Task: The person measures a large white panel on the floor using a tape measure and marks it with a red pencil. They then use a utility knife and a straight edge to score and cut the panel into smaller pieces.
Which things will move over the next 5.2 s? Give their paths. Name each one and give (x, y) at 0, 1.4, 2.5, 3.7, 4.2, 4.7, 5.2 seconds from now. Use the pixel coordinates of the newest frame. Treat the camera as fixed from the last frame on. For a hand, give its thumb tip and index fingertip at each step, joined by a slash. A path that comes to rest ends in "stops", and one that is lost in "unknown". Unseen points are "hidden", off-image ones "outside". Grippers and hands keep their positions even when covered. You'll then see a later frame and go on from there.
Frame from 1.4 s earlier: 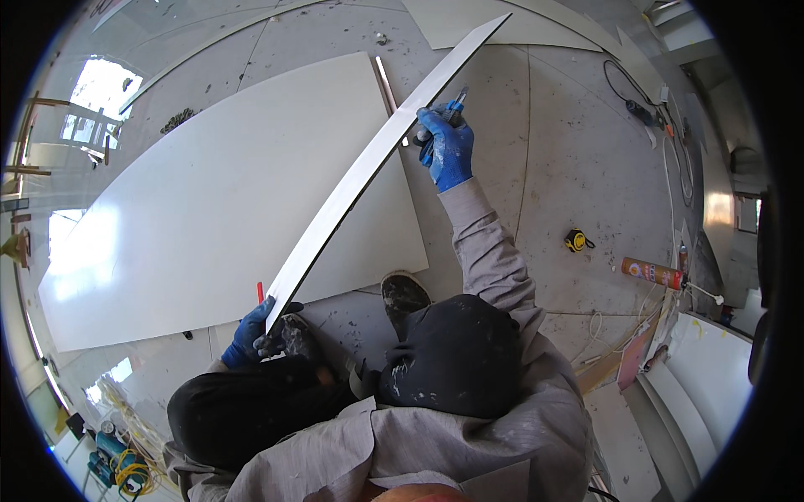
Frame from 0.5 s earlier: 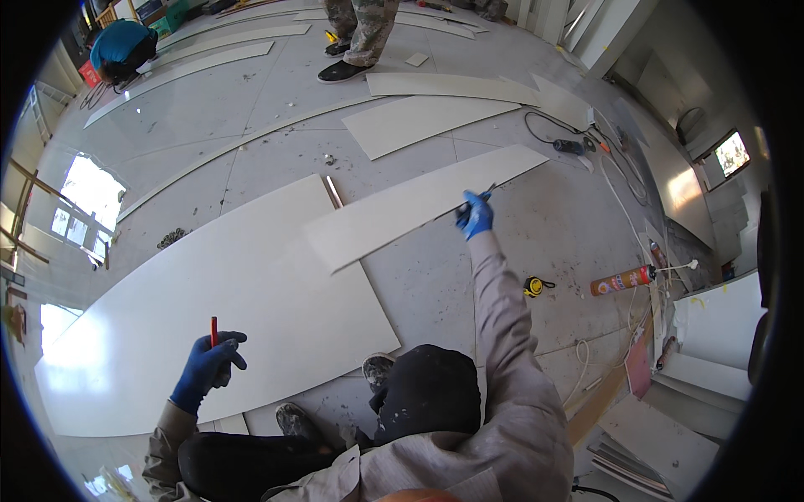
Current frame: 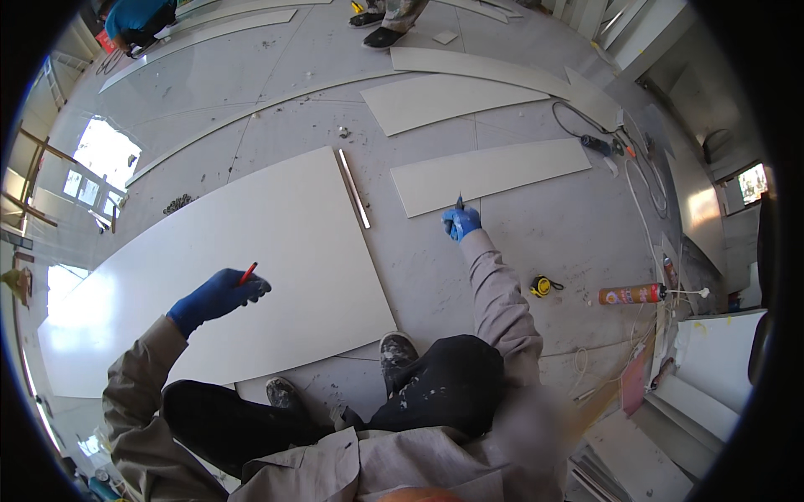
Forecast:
short wide white panel: (446, 100) (446, 100) (457, 102) (477, 183) (480, 176) (523, 185) (523, 162)
red pencil: (249, 272) (383, 109) (380, 87) (417, 304) (404, 300) (368, 258) (386, 274)
blue and black utility knife: (460, 206) (453, 149) (469, 136) (502, 251) (490, 245) (518, 252) (492, 205)
left hand: (261, 285)/(266, 289) (375, 113)/(371, 101) (386, 100)/(380, 107) (413, 302)/(420, 274) (408, 302)/(411, 274) (387, 270)/(388, 261) (403, 280)/(410, 274)
right hand: (443, 217)/(446, 215) (454, 154)/(463, 145) (462, 143)/(472, 129) (494, 251)/(493, 247) (479, 247)/(480, 245) (502, 256)/(497, 245) (478, 198)/(478, 199)

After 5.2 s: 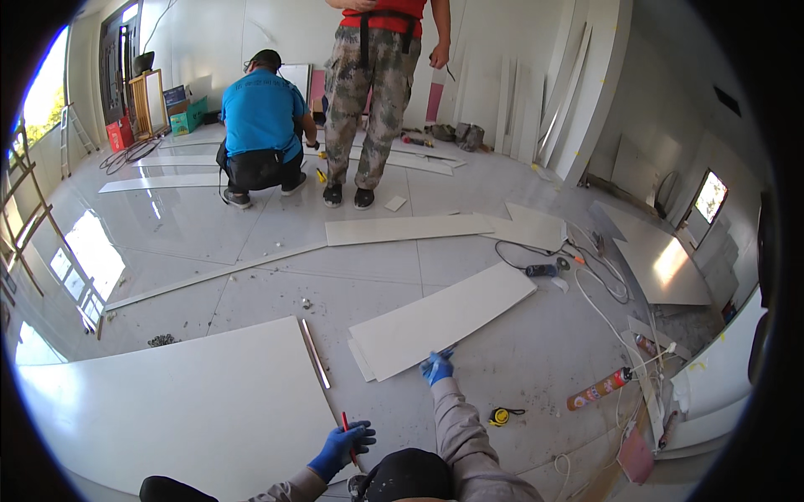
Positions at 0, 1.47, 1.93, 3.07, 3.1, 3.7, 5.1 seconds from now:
short wide white panel: (450, 318) (438, 304) stops
red pencil: (345, 424) (347, 418) (340, 420) (307, 450) (306, 450) (307, 448) (309, 440)
blue and black utility knife: (445, 355) (439, 366) (430, 349) (154, 139) (134, 153) (176, 377) (183, 413)
left hand: (361, 429)/(368, 424) (364, 423)/(370, 419) (356, 423)/(362, 418) (296, 457)/(297, 451) (296, 458)/(297, 452) (295, 452)/(298, 448) (287, 452)/(284, 442)
right hand: (431, 351)/(431, 353) (424, 368)/(427, 369) (415, 350)/(419, 350) (148, 208)/(149, 155) (129, 208)/(129, 149) (180, 388)/(164, 361) (195, 423)/(174, 396)

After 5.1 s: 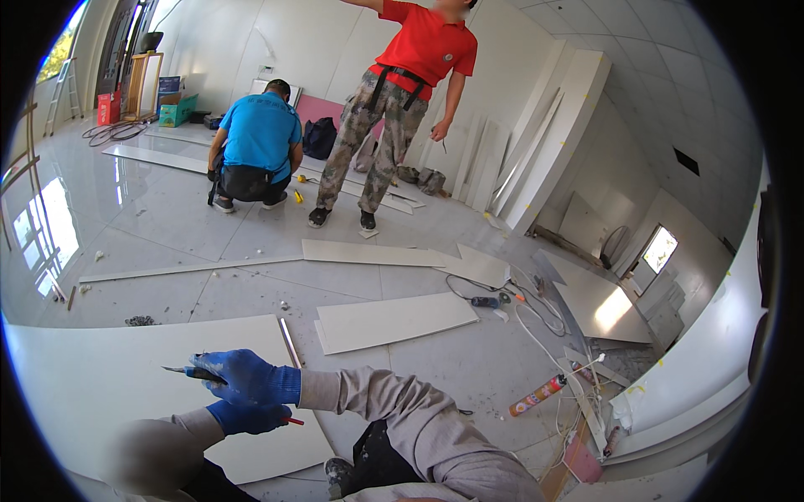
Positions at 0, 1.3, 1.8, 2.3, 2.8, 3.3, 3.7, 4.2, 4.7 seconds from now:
red pencil: (294, 420) (290, 414) (291, 413) (292, 417) (297, 414) (300, 405) (299, 406) (294, 413) (288, 414)
blue and black utility knife: (201, 374) (204, 376) (203, 378) (205, 379) (206, 380) (217, 376) (217, 376) (215, 382) (209, 370)
left hand: (273, 432)/(270, 422) (278, 435)/(275, 427) (281, 433)/(278, 426) (280, 430)/(277, 423) (277, 424)/(273, 418) (288, 415)/(284, 413) (285, 411)/(281, 409) (281, 416)/(277, 411) (278, 416)/(272, 410)
right hand: (211, 385)/(194, 357) (214, 385)/(198, 362) (215, 387)/(198, 364) (217, 390)/(198, 364) (217, 392)/(197, 369) (221, 386)/(208, 364) (222, 385)/(206, 364) (225, 393)/(206, 374) (215, 379)/(196, 354)

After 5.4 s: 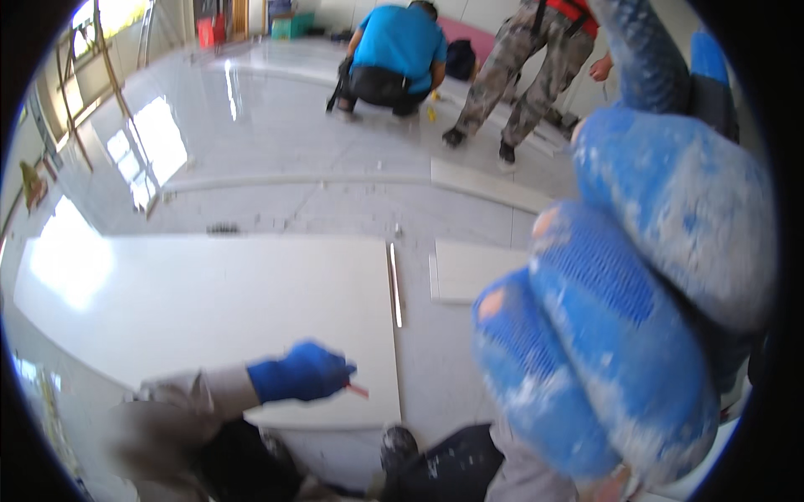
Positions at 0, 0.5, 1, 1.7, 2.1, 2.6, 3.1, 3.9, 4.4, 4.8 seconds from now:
long white panel: (490, 188) (490, 188) (490, 188) (490, 188) (508, 171) (518, 173) (515, 201) (450, 286) (431, 335) (438, 332)
red pencil: (357, 389) (318, 367) (327, 334) (411, 196) (404, 191) (419, 194) (455, 222) (285, 347) (317, 396) (319, 413)
blue and black utility knife: (707, 82) (517, 204) (451, 250) (447, 257) (445, 253) (446, 252) (465, 276) (505, 333) (482, 356) (464, 354)
left hand: (344, 380)/(341, 373) (307, 369)/(313, 363) (335, 341)/(343, 335) (420, 185)/(414, 182) (412, 181)/(405, 180) (427, 186)/(430, 190) (467, 234)/(462, 239) (300, 338)/(303, 332) (315, 382)/(313, 379) (321, 413)/(322, 403)

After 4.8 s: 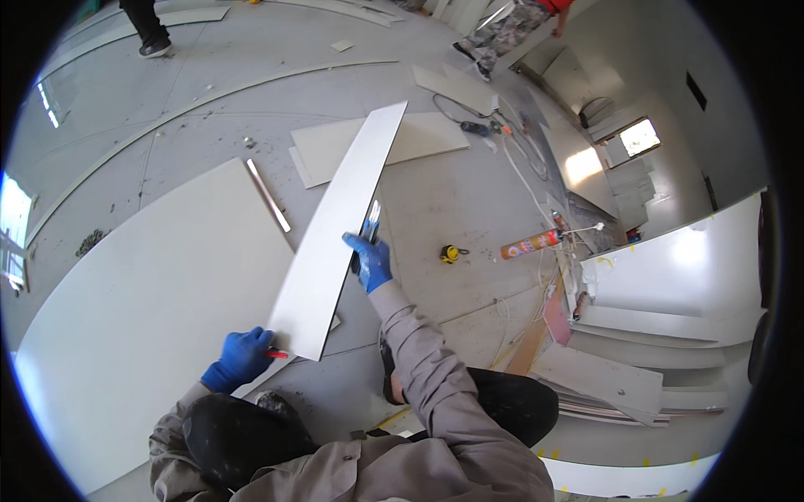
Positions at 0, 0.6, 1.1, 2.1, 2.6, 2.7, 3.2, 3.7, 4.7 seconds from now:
long white panel: (342, 216) (300, 253) (294, 261) (291, 257) (209, 266) (208, 265) (218, 256) (211, 257) (214, 268)
red pencil: (276, 354) (292, 348) (296, 351) (257, 327) (195, 328) (194, 324) (215, 311) (203, 306) (203, 315)
blue and black utility knife: (369, 228) (295, 299) (288, 307) (336, 264) (287, 324) (297, 338) (318, 338) (315, 346) (310, 356)
left hand: (277, 353)/(272, 343) (309, 359)/(314, 344) (313, 361)/(313, 345) (278, 334)/(275, 334) (214, 330)/(215, 331) (212, 324)/(214, 328) (229, 316)/(230, 319) (218, 318)/(215, 326) (215, 327)/(206, 335)
right hand: (346, 238)/(349, 230) (295, 307)/(301, 288) (289, 315)/(292, 293) (313, 290)/(312, 277) (285, 339)/(291, 338) (297, 355)/(303, 353) (316, 354)/(315, 352) (310, 362)/(312, 367) (305, 368)/(307, 370)

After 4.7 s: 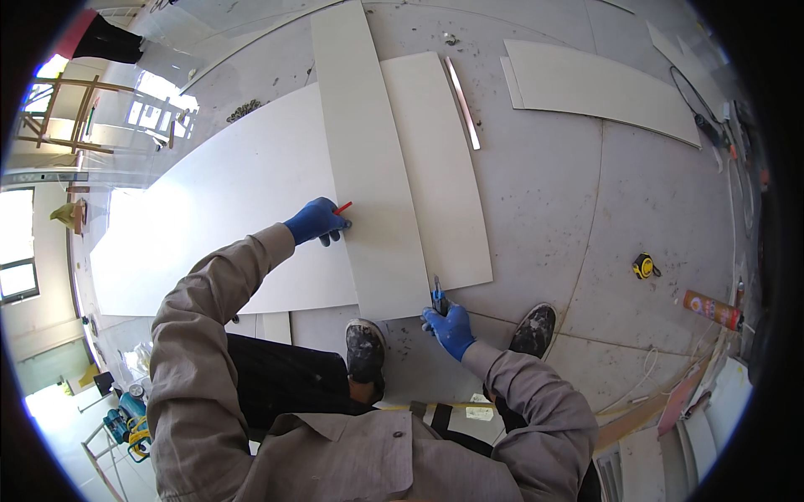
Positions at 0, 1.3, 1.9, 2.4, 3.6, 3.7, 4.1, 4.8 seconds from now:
long white panel: (373, 163) (383, 199) (380, 171) stops
red pencil: (342, 208) (345, 213) (344, 199) (379, 144) (388, 112) (387, 111) (357, 105) (355, 109)
left hand: (350, 225)/(338, 229) (353, 228)/(342, 233) (354, 211)/(338, 215) (362, 143)/(385, 129) (381, 120)/(395, 105) (381, 120)/(394, 106) (358, 112)/(363, 95) (358, 114)/(359, 97)

